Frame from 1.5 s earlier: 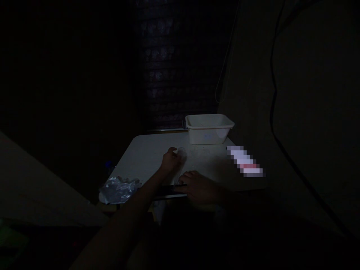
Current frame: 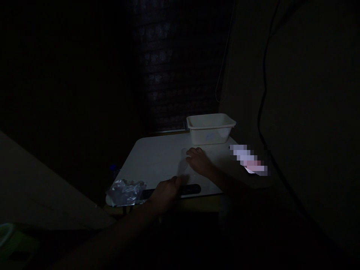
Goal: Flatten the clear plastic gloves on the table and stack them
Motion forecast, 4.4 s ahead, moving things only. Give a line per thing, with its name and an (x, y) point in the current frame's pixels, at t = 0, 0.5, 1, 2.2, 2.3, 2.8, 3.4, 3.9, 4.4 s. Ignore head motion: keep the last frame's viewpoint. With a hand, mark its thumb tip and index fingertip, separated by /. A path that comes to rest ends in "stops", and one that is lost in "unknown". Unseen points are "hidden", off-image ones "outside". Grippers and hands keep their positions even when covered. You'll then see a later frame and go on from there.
clear plastic glove: (186, 167) (187, 169) (189, 171) (192, 172) (191, 174) (191, 173) (192, 174) (196, 170) (201, 167)
left hand: (174, 191)/(180, 186) (175, 188)/(173, 183) (175, 191)/(175, 186) (179, 201)/(184, 182) (180, 203)/(185, 182) (180, 208)/(185, 183) unknown
right hand: (188, 162)/(188, 163) (192, 165)/(191, 166) (196, 165)/(195, 166) (198, 163)/(193, 161) (190, 168)/(184, 162) (196, 171)/(192, 162) (186, 177)/(182, 167) (216, 162)/(209, 158) (218, 157)/(215, 151)

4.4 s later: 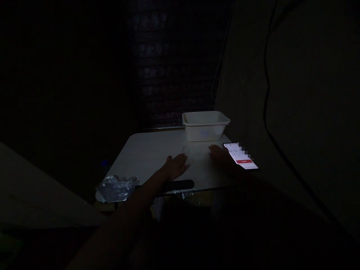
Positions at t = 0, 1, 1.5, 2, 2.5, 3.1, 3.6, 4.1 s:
clear plastic glove: (195, 163) (191, 162) (189, 162) (187, 163) stops
left hand: (189, 165)/(187, 157) (184, 160)/(178, 158) (171, 155)/(168, 151) (170, 158)/(170, 153) stops
right hand: (212, 154)/(209, 148) (213, 154)/(209, 153) (206, 153)/(205, 151) (203, 152)/(201, 149) (202, 149)/(203, 147) (202, 146)/(200, 146) (201, 147)/(200, 143) (191, 149)/(188, 145)

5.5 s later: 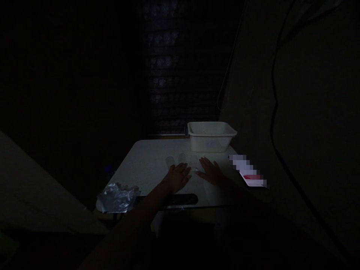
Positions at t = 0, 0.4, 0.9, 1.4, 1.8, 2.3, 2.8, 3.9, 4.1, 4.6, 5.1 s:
left hand: (190, 177)/(190, 169) (192, 180)/(193, 169) (195, 185)/(194, 171) unknown
right hand: (197, 173)/(198, 161) (201, 164)/(203, 156) (197, 166)/(202, 157) (196, 165)/(202, 156) (198, 165)/(203, 157) (195, 166)/(201, 156) (198, 164)/(202, 155) (195, 165)/(198, 156) (196, 166)/(200, 157) (198, 164)/(201, 155) unknown

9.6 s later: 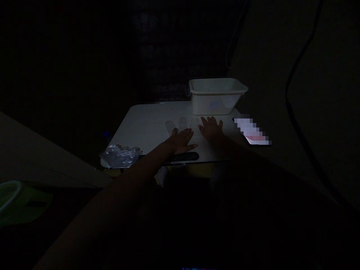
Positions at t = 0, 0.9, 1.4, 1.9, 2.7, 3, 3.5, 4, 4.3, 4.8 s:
right hand: (199, 126)/(202, 118) (199, 128)/(203, 119) (199, 127)/(202, 118) (198, 128)/(203, 120) (198, 128)/(203, 121) (198, 128)/(203, 120) (199, 128)/(204, 120) (204, 124)/(206, 118) (207, 130)/(208, 123) (211, 130)/(212, 123)

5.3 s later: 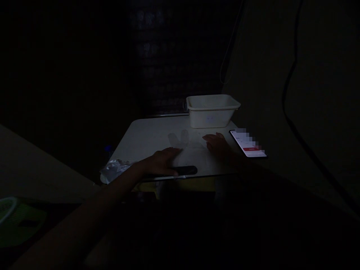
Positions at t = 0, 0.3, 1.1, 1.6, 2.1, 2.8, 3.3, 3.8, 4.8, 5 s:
clear plastic glove: (190, 150) (190, 150) (189, 150) (190, 149) (191, 146) (189, 139) (187, 140) (186, 145) (187, 146) (189, 145)
left hand: (176, 174)/(181, 150) (171, 181)/(178, 156) (173, 170)/(175, 169) (180, 184)/(187, 158) (182, 153)/(187, 155) (180, 139)/(179, 136) (176, 147)/(173, 152) (173, 150)/(174, 151) (175, 148)/(175, 146) (183, 152)/(182, 143)
right hand: (209, 143)/(203, 138) (213, 143)/(207, 139) (209, 145)/(203, 139) (213, 146)/(206, 140) (213, 148)/(203, 142) (199, 143)/(199, 145) (200, 142)/(202, 143) (200, 146)/(199, 143) (200, 145)/(198, 135) (203, 141)/(200, 134)

